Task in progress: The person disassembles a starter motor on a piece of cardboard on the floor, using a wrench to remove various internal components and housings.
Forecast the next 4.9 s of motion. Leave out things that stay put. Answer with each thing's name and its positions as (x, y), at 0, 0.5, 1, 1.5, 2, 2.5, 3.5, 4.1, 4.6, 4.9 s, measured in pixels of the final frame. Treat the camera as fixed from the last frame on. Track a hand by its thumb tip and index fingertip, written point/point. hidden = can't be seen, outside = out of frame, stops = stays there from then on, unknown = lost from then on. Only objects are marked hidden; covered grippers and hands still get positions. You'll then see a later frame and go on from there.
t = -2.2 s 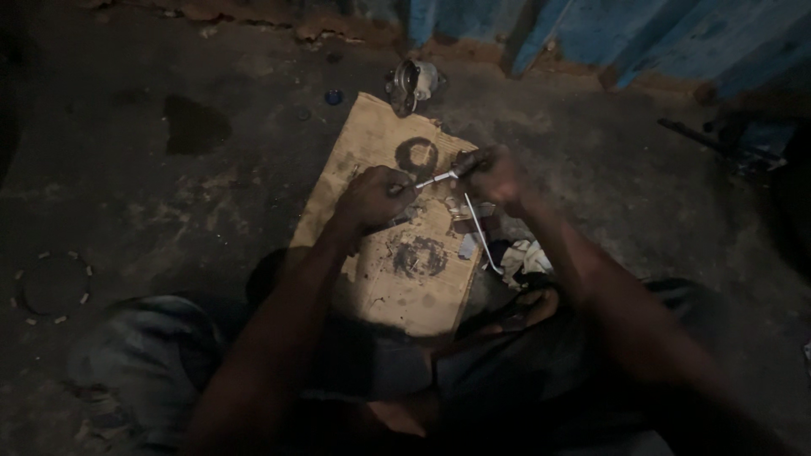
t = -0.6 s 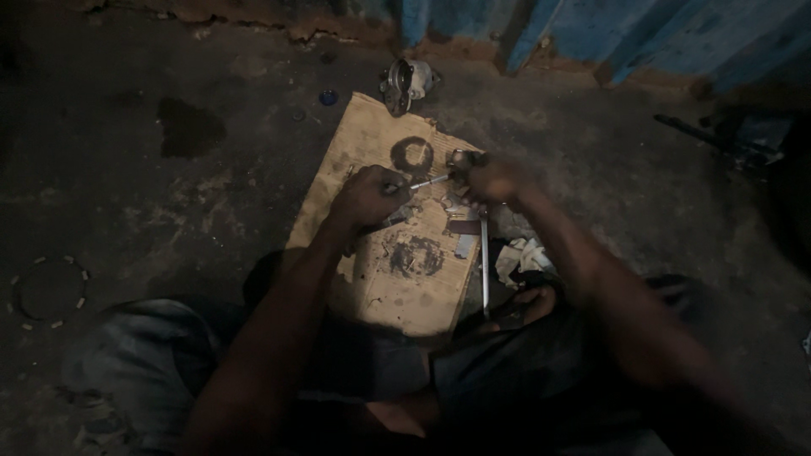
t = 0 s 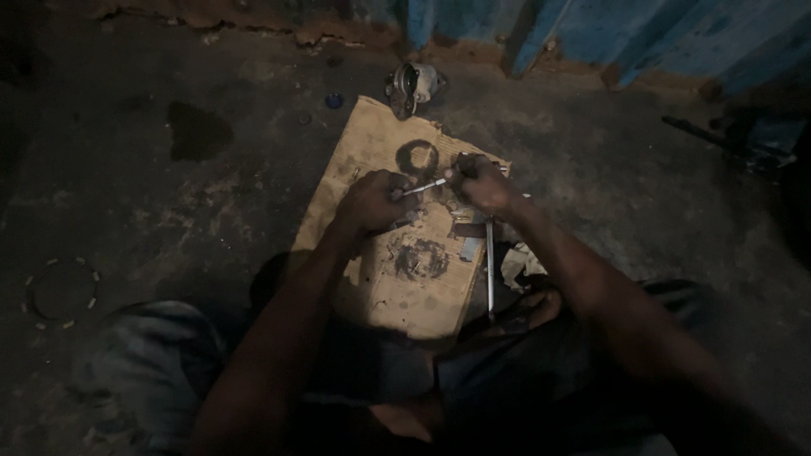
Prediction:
slim chrome socket: (432, 185) (434, 188) (434, 188) (435, 186) (437, 186) (443, 208) (449, 195) (452, 197) (440, 203) (446, 201)
dark cylindrical starter motor body: (395, 215) (396, 221) (396, 221) (392, 221) (398, 219) (377, 225) stops
left hand: (418, 199)/(406, 206) (418, 193)/(409, 191) (424, 196)/(415, 193) (420, 198)/(414, 190) (419, 199)/(419, 201) (435, 211)/(421, 204) (429, 207)/(430, 195) (436, 204)/(424, 207) (435, 211)/(422, 205) (439, 201)/(421, 218)
right hand: (446, 173)/(454, 188) (435, 172)/(441, 198) (440, 181)/(443, 180) (442, 170)/(443, 194) (444, 177)/(451, 184) (447, 206)/(453, 203) stops

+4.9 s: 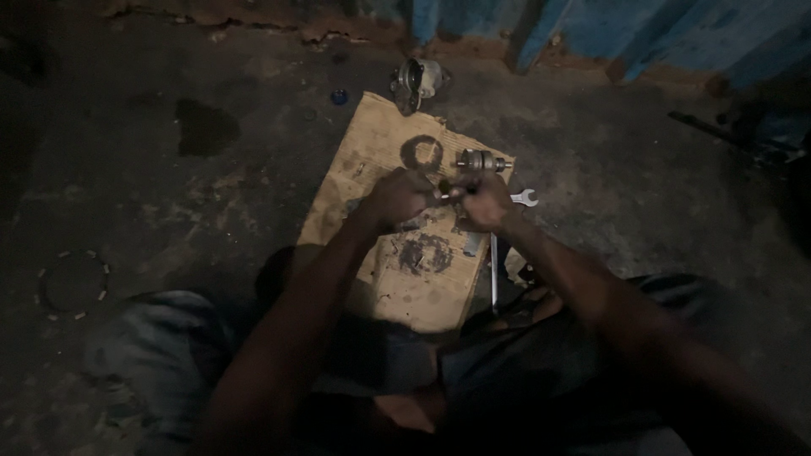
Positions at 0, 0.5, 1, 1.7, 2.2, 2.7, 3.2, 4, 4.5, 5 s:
slim chrome socket: (449, 195) (446, 195) (446, 197) (441, 200) (446, 194) (445, 201) (441, 198) (436, 199) (442, 197) (448, 177)
left hand: (441, 195)/(423, 212) (439, 206)/(429, 193) (432, 203)/(433, 190) (446, 214)/(428, 183) (431, 202)/(429, 194) (433, 206)/(425, 200) (420, 211)/(419, 197) (442, 208)/(431, 200) (424, 210)/(439, 199) (417, 198)/(426, 176)
right hand: (449, 193)/(447, 189) (450, 199)/(450, 189) (449, 190)/(451, 195) (448, 209)/(452, 189) (451, 194)/(454, 195) (454, 198)/(454, 187) (463, 204)/(467, 198) (451, 203)/(444, 200) (455, 204)/(451, 186) (451, 198)/(454, 192)

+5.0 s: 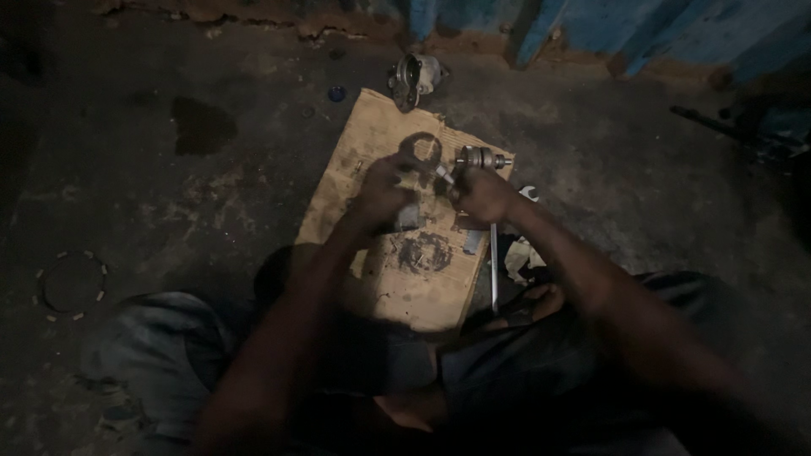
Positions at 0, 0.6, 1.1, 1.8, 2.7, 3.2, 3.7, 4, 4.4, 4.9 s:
slim chrome socket: (446, 176) (429, 181) (454, 184) (505, 170) hidden hidden (456, 208) (445, 204) (428, 205) (429, 201)
dark cylindrical starter motor body: (400, 215) (400, 215) (400, 215) (400, 215) (410, 228) (413, 227) (390, 226) (389, 234) (386, 229) (389, 227)
left hand: (415, 197)/(424, 175) (414, 181)/(414, 172) (404, 189)/(407, 180) (404, 186)/(406, 183) (399, 246)/(395, 205) (401, 229)/(408, 184) (384, 240)/(388, 193) (394, 256)/(380, 213) (399, 248)/(383, 212) (412, 244)/(405, 202)
right hand: (450, 198)/(453, 191) (416, 198)/(423, 205) (440, 192)/(454, 177) (499, 182)/(499, 186) (469, 204)/(477, 194) (469, 217)/(471, 197) (475, 210)/(469, 196) (469, 206)/(455, 196) (441, 192)/(443, 206) (445, 185)/(439, 191)

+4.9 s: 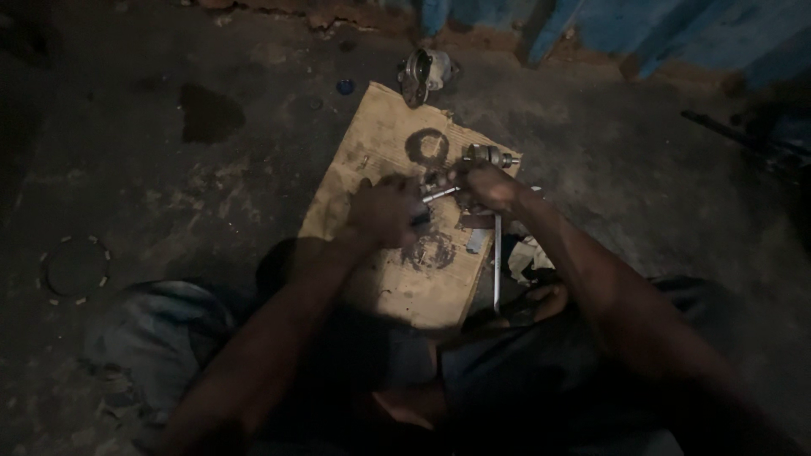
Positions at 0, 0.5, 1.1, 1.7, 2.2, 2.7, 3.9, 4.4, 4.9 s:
L-shaped chrome socket wrench: (497, 253) (497, 253) (483, 234) (528, 202) (516, 184) (525, 196) (515, 238) (508, 251) (508, 247)
slim chrome socket: (440, 194) (455, 190) (458, 189) (460, 191) (461, 189) (458, 192) (439, 206) stops
dark cylindrical starter motor body: (405, 213) (403, 213) (402, 212) (401, 211) (401, 210) (402, 210) (396, 218) (394, 221) (388, 212)
left hand: (420, 235)/(415, 193) (442, 196)/(442, 187) (449, 193)/(441, 186) (448, 194)/(443, 188) (451, 196)/(443, 188) (444, 205)/(445, 193) (421, 225)/(411, 201) (423, 234)/(406, 209) (416, 214)/(404, 202)
right hand: (456, 178)/(450, 184) (474, 183)/(485, 186) (490, 180)/(496, 179) (481, 172)/(482, 183) (487, 157)/(479, 180) (488, 170)/(480, 182) (461, 209)/(478, 207) (461, 197)/(475, 213) (469, 215)/(476, 204)

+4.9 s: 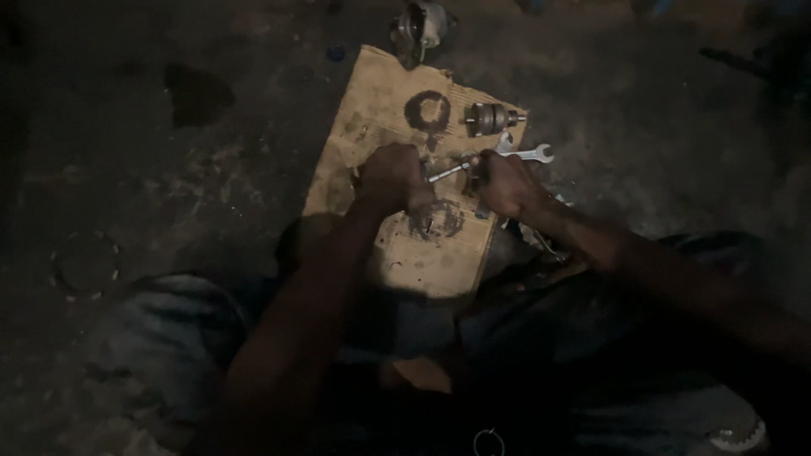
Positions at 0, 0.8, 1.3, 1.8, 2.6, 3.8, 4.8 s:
L-shaped chrome socket wrench: (520, 213) (505, 201) (534, 166) (529, 142) (528, 166) (502, 193) (529, 146)
slim chrome socket: (445, 174) (438, 162) (446, 160) (455, 167) (443, 176) (449, 150) (450, 164)
left hand: (422, 186)/(409, 175) (437, 175)/(432, 147) (436, 177)/(432, 169) (440, 191)/(441, 169) (428, 202)/(445, 168) (426, 171)/(431, 155) (438, 181)/(446, 162)
right hand: (477, 182)/(483, 170) (464, 147)/(472, 151) (481, 143)/(483, 149) (475, 136)/(477, 162) (471, 176)/(479, 170) (473, 151)/(465, 147) (482, 143)/(484, 153)

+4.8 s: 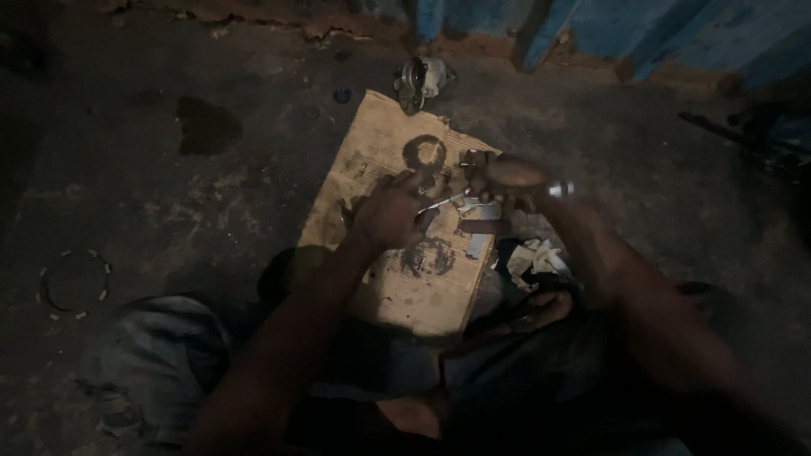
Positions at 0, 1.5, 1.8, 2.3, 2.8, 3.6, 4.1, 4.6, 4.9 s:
L-shaped chrome socket wrench: (517, 190) (491, 238) (507, 223) (514, 188) (493, 226) (496, 259) stops
right hand: (473, 185)/(475, 194) (464, 206)/(481, 146) (489, 182)/(483, 172) (480, 178)/(478, 193) (471, 195)/(456, 184) (458, 167)/(462, 194) (450, 189)/(456, 192) (461, 175)/(457, 199) (458, 175)/(458, 192)

